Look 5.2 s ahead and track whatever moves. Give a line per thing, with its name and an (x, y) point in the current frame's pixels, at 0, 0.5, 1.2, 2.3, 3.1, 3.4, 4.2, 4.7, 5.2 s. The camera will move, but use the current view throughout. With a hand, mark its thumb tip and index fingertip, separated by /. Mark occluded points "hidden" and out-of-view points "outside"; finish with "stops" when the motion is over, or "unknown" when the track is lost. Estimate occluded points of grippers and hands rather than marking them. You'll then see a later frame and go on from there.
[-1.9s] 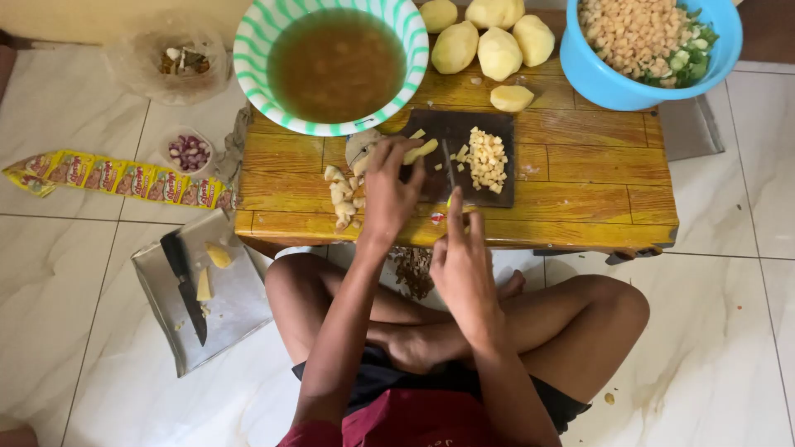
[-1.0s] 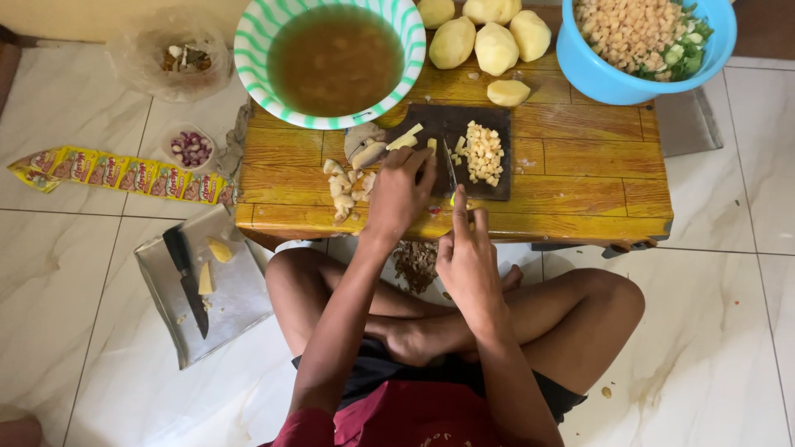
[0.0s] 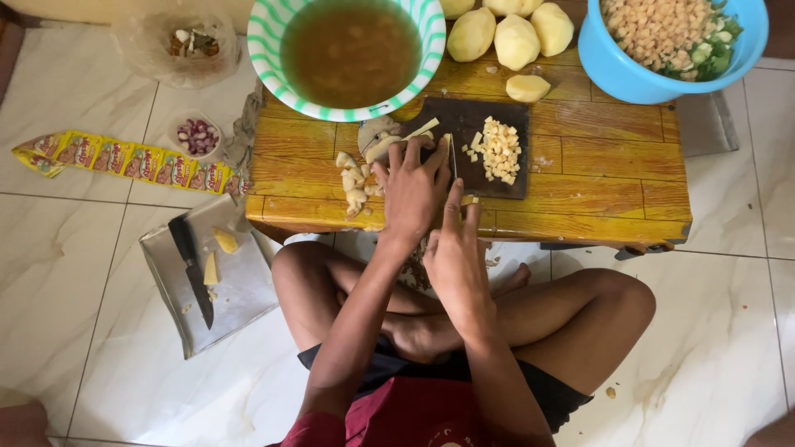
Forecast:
small knife with yellow-green handle: (455, 169) (451, 163) (450, 158) (495, 160) (468, 183) (465, 186) (465, 153) (459, 179) (463, 156)
right hand: (445, 241)/(458, 176) (435, 241)/(450, 176) (437, 231)/(451, 172) (500, 213)/(508, 168) (475, 232)/(474, 196) (469, 238)/(469, 200) (474, 215)/(472, 167) (462, 247)/(464, 193) (465, 226)/(469, 169)

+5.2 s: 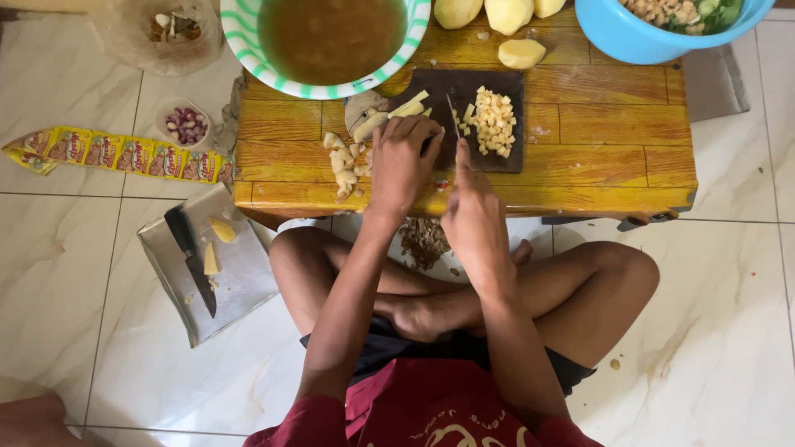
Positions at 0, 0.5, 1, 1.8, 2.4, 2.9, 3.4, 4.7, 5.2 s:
small knife with yellow-green handle: (456, 127) (449, 155) (453, 130) (443, 151) (449, 148) (448, 154) (447, 127) (446, 142) (446, 147)
right hand: (461, 200)/(462, 140) (459, 222)/(456, 168) (460, 197)/(458, 144) (450, 224)/(448, 163) (456, 222)/(457, 163) (457, 225)/(455, 169) (454, 198)/(454, 139) (451, 218)/(451, 156) (453, 219)/(453, 163)

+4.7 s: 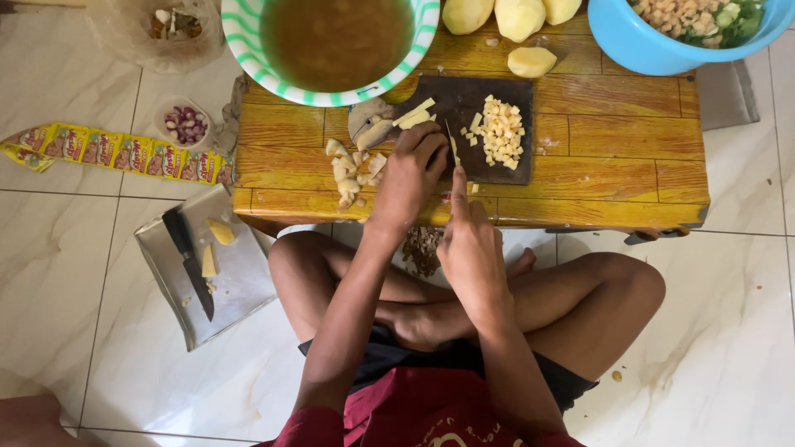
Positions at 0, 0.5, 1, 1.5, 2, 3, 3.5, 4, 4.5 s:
small knife with yellow-green handle: (455, 153) (454, 158) (452, 155) (458, 145) (456, 151) (474, 133) (468, 144) stops
left hand: (446, 149)/(447, 142) (441, 152)/(441, 146) (440, 151)/(441, 148) (441, 152)/(446, 145) (442, 151)/(447, 141) (429, 143)/(431, 135) (420, 157)/(455, 131) (441, 177)/(472, 141) (433, 147)/(423, 123)
right hand: (459, 231)/(460, 168) (460, 232)/(462, 175) (458, 229)/(457, 172) (466, 210)/(465, 159) (461, 223)/(460, 166) (478, 202)/(478, 147) (474, 214)/(466, 159) (480, 207)/(476, 164) (482, 193)/(478, 155)

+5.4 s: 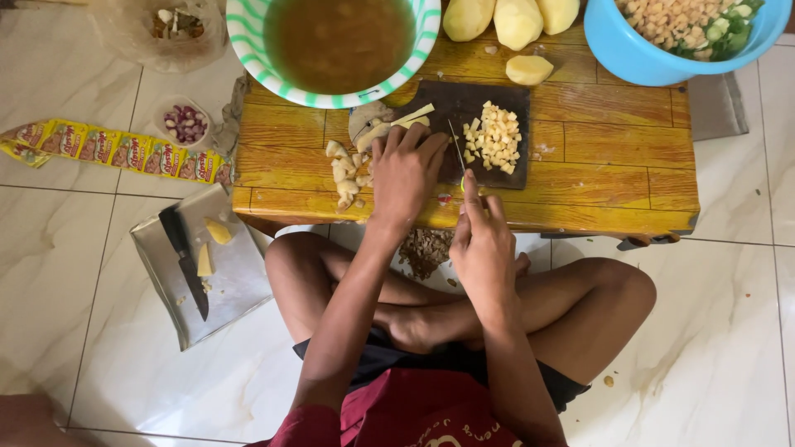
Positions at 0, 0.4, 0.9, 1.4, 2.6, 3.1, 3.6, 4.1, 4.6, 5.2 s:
small knife with yellow-green handle: (461, 159) (456, 149) (460, 164) (456, 162) (451, 159) (447, 160) (452, 142) (446, 157) (451, 148) (447, 160)
left hand: (445, 148)/(444, 143) (444, 145)/(443, 143) (444, 145)/(442, 142) (445, 145)/(444, 144) (440, 148)/(440, 146) (435, 149)/(434, 148) (435, 149)/(432, 145) stops
right hand: (471, 215)/(468, 174) (464, 214)/(462, 162) (468, 226)/(467, 181) (465, 220)/(461, 178) (462, 224)/(458, 175) (456, 226)/(455, 177) (461, 212)/(460, 161) (456, 223)/(451, 174) (461, 210)/(463, 168) (454, 220)/(455, 177)

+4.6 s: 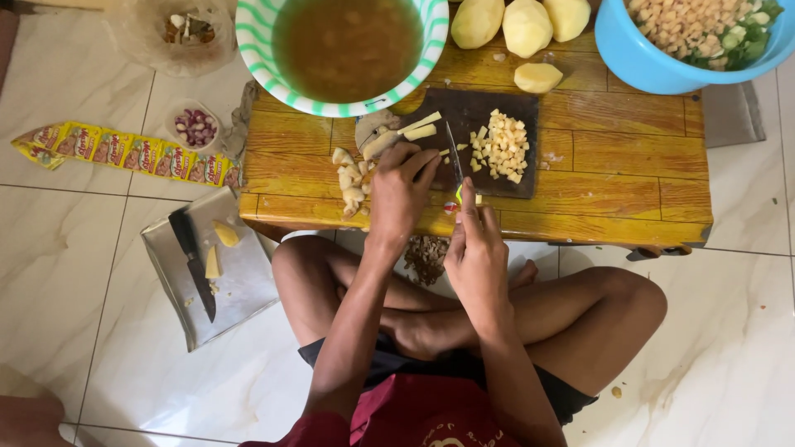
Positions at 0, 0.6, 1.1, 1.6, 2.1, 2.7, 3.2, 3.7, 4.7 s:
right hand: (465, 223)/(467, 181) (458, 232)/(459, 189) (456, 232)/(457, 185) (456, 235)/(455, 182) (471, 230)/(473, 180) (462, 242)/(459, 189) (470, 223)/(469, 171) (453, 242)/(455, 183) (456, 244)/(456, 180)

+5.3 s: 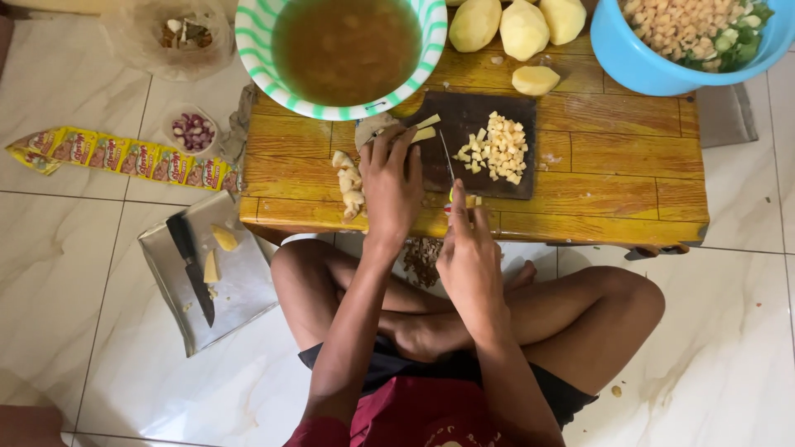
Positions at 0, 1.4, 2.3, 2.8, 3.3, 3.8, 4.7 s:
small knife with yellow-green handle: (451, 169) (463, 174) (460, 179) (455, 177) (450, 179) (449, 172) (471, 172)
short flat potato slice: (422, 134) (438, 164) stops
left hand: (412, 147)/(415, 128) (441, 174)/(446, 165) (449, 176)/(446, 178) (444, 191)/(445, 167) (445, 195)/(445, 167) (452, 195)/(443, 166) (444, 174)/(440, 160)
right hand: (458, 234)/(457, 180) (468, 218)/(474, 180) (459, 240)/(466, 191) (452, 255)/(460, 191) (437, 269)/(451, 193) (438, 255)/(447, 191) (478, 217)/(483, 170)

